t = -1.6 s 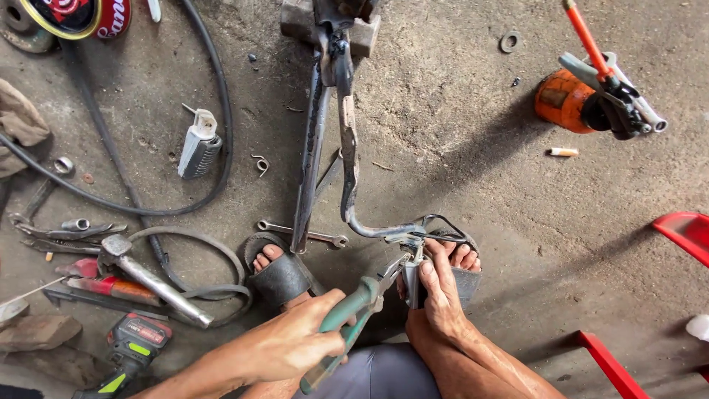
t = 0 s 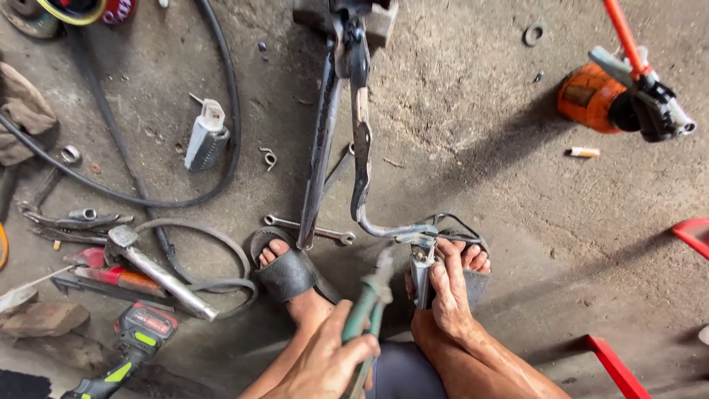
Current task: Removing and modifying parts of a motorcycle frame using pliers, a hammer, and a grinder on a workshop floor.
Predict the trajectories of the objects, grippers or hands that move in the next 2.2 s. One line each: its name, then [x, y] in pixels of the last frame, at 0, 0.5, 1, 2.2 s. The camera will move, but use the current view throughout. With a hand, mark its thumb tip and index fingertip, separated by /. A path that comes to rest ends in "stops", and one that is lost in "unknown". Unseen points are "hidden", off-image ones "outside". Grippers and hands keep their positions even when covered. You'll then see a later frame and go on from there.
green-handled pliers: [369, 307] [386, 314] [357, 299] [373, 281]
left hand: [376, 334]/[367, 331] [377, 349]/[383, 361] [376, 338]/[366, 333] [356, 312]/[364, 294]
right hand: [437, 263]/[427, 237] [438, 263]/[427, 237] [438, 263]/[428, 236] [402, 272]/[415, 238]

